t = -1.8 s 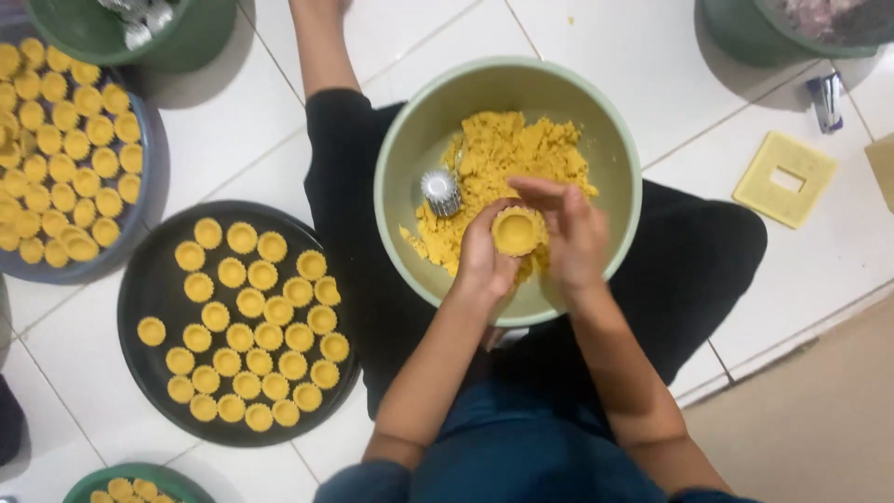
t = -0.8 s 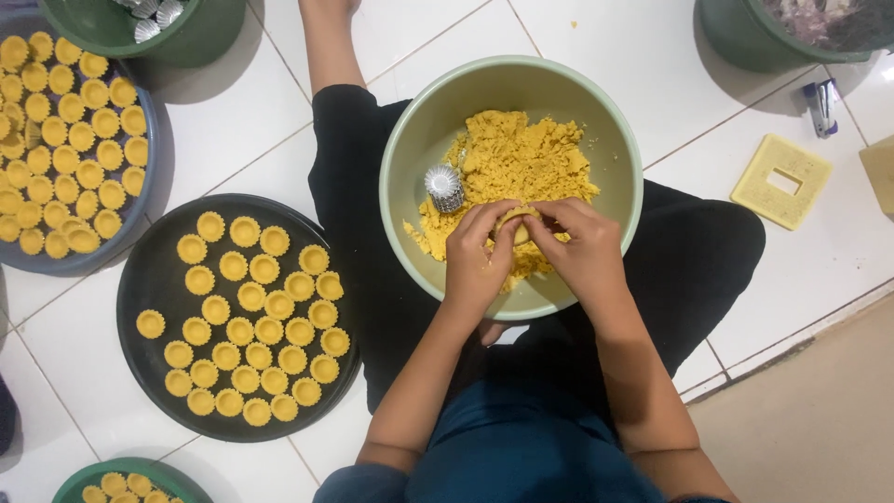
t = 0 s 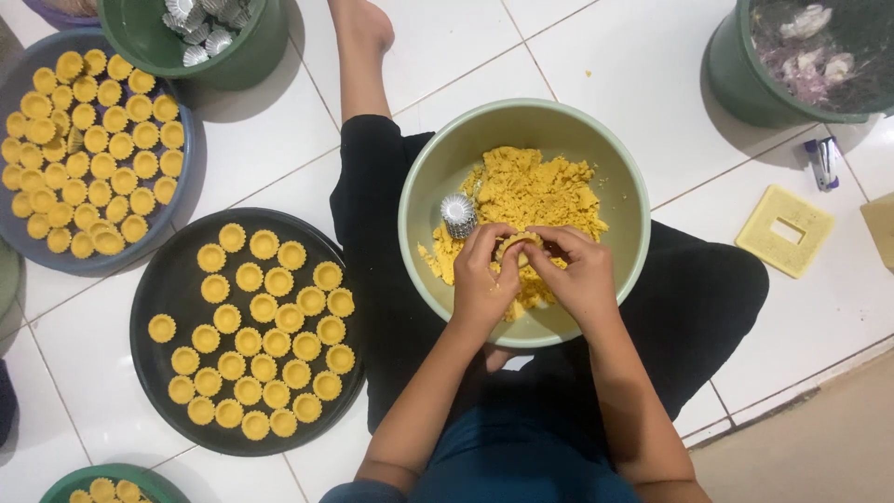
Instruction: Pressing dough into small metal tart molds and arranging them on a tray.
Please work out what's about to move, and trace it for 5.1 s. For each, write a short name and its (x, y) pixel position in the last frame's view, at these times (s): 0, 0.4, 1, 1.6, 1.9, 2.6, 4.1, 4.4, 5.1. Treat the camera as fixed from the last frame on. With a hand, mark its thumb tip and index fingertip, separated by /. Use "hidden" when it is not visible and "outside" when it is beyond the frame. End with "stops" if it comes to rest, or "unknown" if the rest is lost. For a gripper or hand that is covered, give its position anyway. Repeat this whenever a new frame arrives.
fluted tart mold lined with yellow dough: (518, 250) (516, 250) (513, 249) (345, 280) (294, 290) hidden (295, 264) stops
small fluted metal tart mold: hidden hidden hidden hidden hidden hidden (523, 249) (498, 248) (465, 252)
left hand: (518, 244)/(515, 235) (522, 245)/(511, 239) (514, 245)/(509, 235) (463, 243)/(479, 248) (280, 275)/(297, 271) (307, 245)/(297, 253) (521, 246)/(513, 236) (494, 245)/(487, 236) (464, 242)/(455, 235)
right hand: (527, 247)/(531, 229) (525, 252)/(526, 232) (527, 248)/(528, 221) (467, 265)/(444, 248) (499, 239)/(518, 225) (505, 287)/(527, 299) (540, 306)/(539, 300) (543, 307)/(553, 309) (547, 296)/(550, 278)

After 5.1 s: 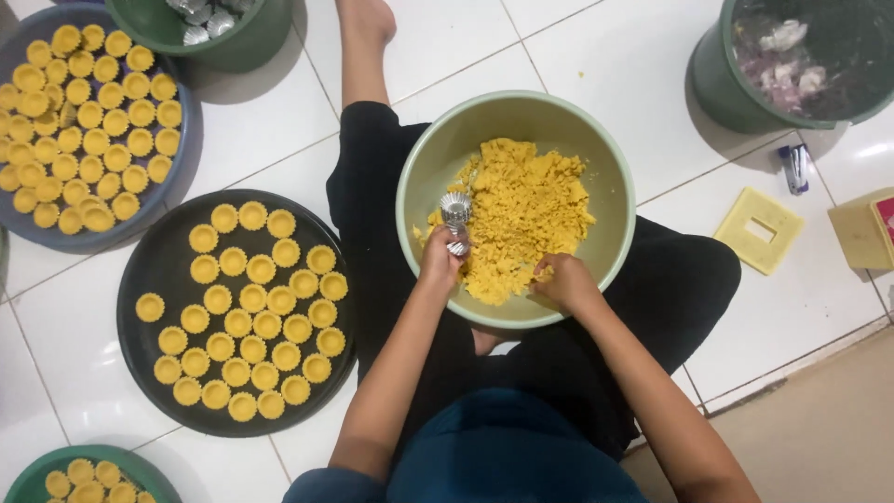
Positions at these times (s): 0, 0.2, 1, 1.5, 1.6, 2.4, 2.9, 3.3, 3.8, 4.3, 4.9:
small fluted metal tart mold: (457, 245) (450, 235) (457, 234) (455, 237) (459, 238) (486, 225) (507, 216) (515, 229) (508, 232) (518, 241) (528, 242)
left hand: (457, 235)/(448, 228) (448, 235)/(445, 223) (437, 215)/(457, 209) (437, 218)/(453, 215) (443, 218)/(455, 217) (478, 234)/(486, 236) (481, 191)/(509, 202) (518, 230)/(514, 213) (517, 228)/(505, 216) (516, 237)/(505, 229) (533, 235)/(518, 229)
right hand: (534, 292)/(538, 275) (548, 299)/(551, 291) (529, 276)/(546, 291) (539, 294)/(550, 298) (534, 310)/(512, 291) (477, 236)/(490, 244) (523, 221)/(525, 207) (521, 228)/(523, 217) (519, 246)/(526, 229) (521, 247)/(527, 236) (532, 251)/(543, 227)

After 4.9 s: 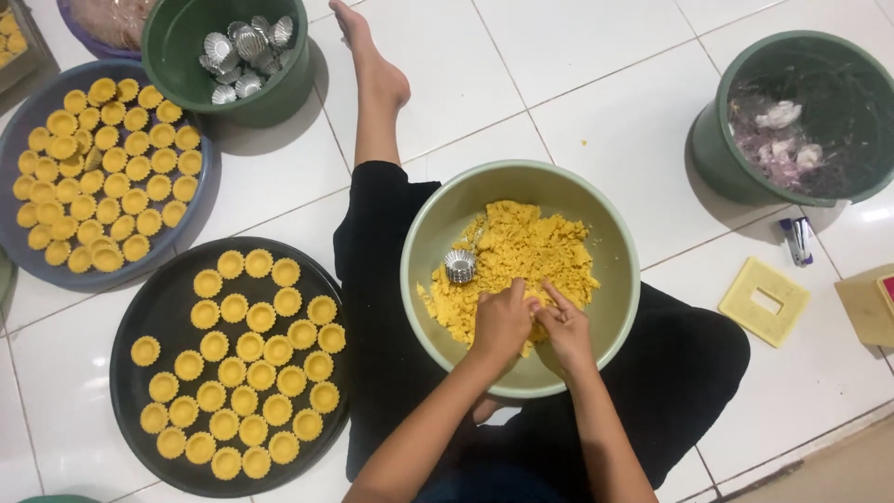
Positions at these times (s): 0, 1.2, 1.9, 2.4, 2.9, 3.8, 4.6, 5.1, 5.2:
small fluted metal tart mold: (534, 305) (530, 304) (526, 303) (526, 306) (526, 308) (523, 308) (522, 306) (513, 307) (521, 310)
left hand: (540, 299)/(525, 292) (526, 301)/(518, 291) (530, 298)/(515, 300) (528, 301)/(518, 297) (524, 303)/(516, 298) (528, 302)/(513, 300) (517, 301)/(508, 296) (515, 305)/(508, 300) (518, 308)/(512, 307)
right hand: (538, 312)/(548, 288) (533, 308)/(546, 279) (531, 319)/(539, 288) (531, 313)/(543, 286) (529, 312)/(548, 280) (529, 311)/(544, 281) (530, 309)/(559, 273) (521, 313)/(536, 279) (528, 314)/(532, 283)

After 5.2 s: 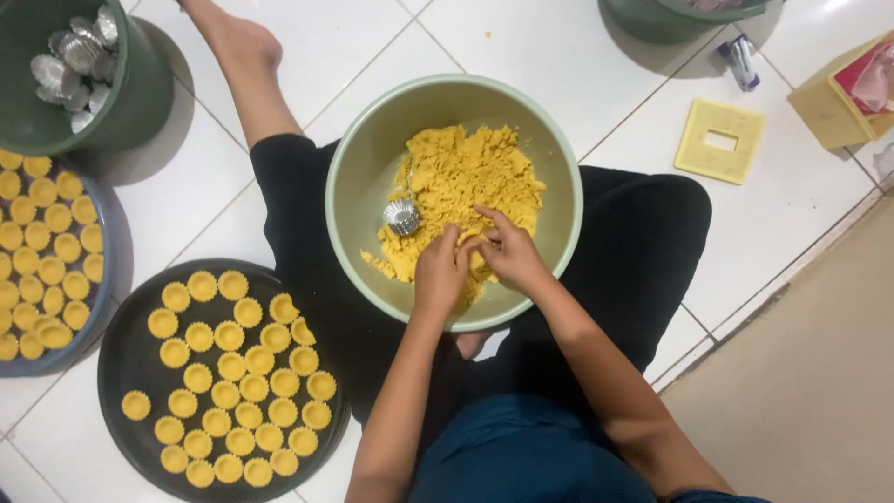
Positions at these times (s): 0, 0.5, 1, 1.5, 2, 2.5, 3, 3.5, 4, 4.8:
small fluted metal tart mold: (472, 243) (470, 241) (471, 244) (474, 244) (470, 241) (467, 239) (463, 240) (455, 242) (441, 234) hidden
left hand: (467, 242)/(461, 243) (468, 237)/(457, 239) (468, 242)/(457, 243) (470, 241)/(462, 244) (464, 239)/(456, 238) (467, 238)/(454, 238) (472, 238)/(458, 237) (465, 244)/(459, 227) (452, 229)/(448, 221) (425, 219)/(444, 218)
right hand: (482, 244)/(476, 211) (478, 246)/(484, 201) (476, 245)/(480, 207) (481, 241)/(487, 200) (478, 246)/(484, 199) (475, 244)/(484, 201) (474, 240)/(475, 210) (464, 251)/(467, 246) (455, 226)/(447, 201) (435, 259)/(426, 238)

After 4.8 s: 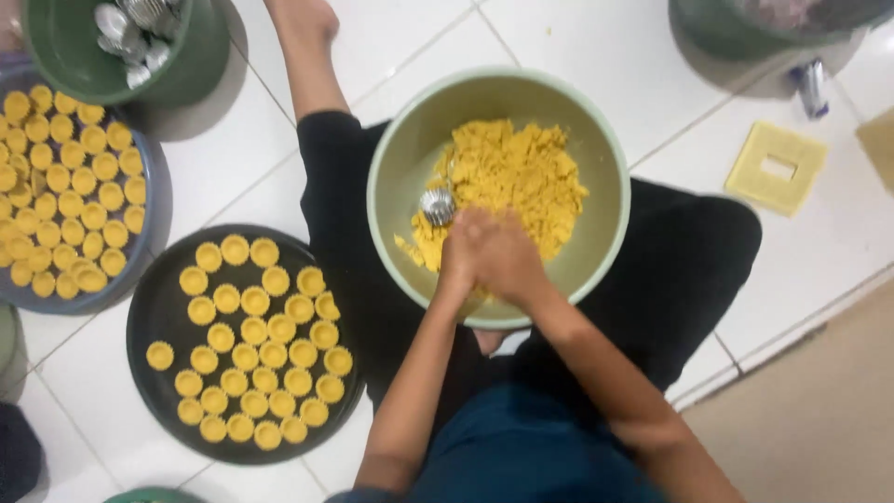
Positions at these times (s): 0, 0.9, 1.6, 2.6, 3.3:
left hand: (463, 211)/(481, 211) (501, 242)/(493, 205) (496, 231)/(495, 216) (497, 229)/(487, 221) (467, 218)/(480, 215)
right hand: (468, 252)/(460, 229) (484, 248)/(482, 230) (502, 224)/(489, 201) (473, 303)/(464, 266) (507, 209)/(514, 171)

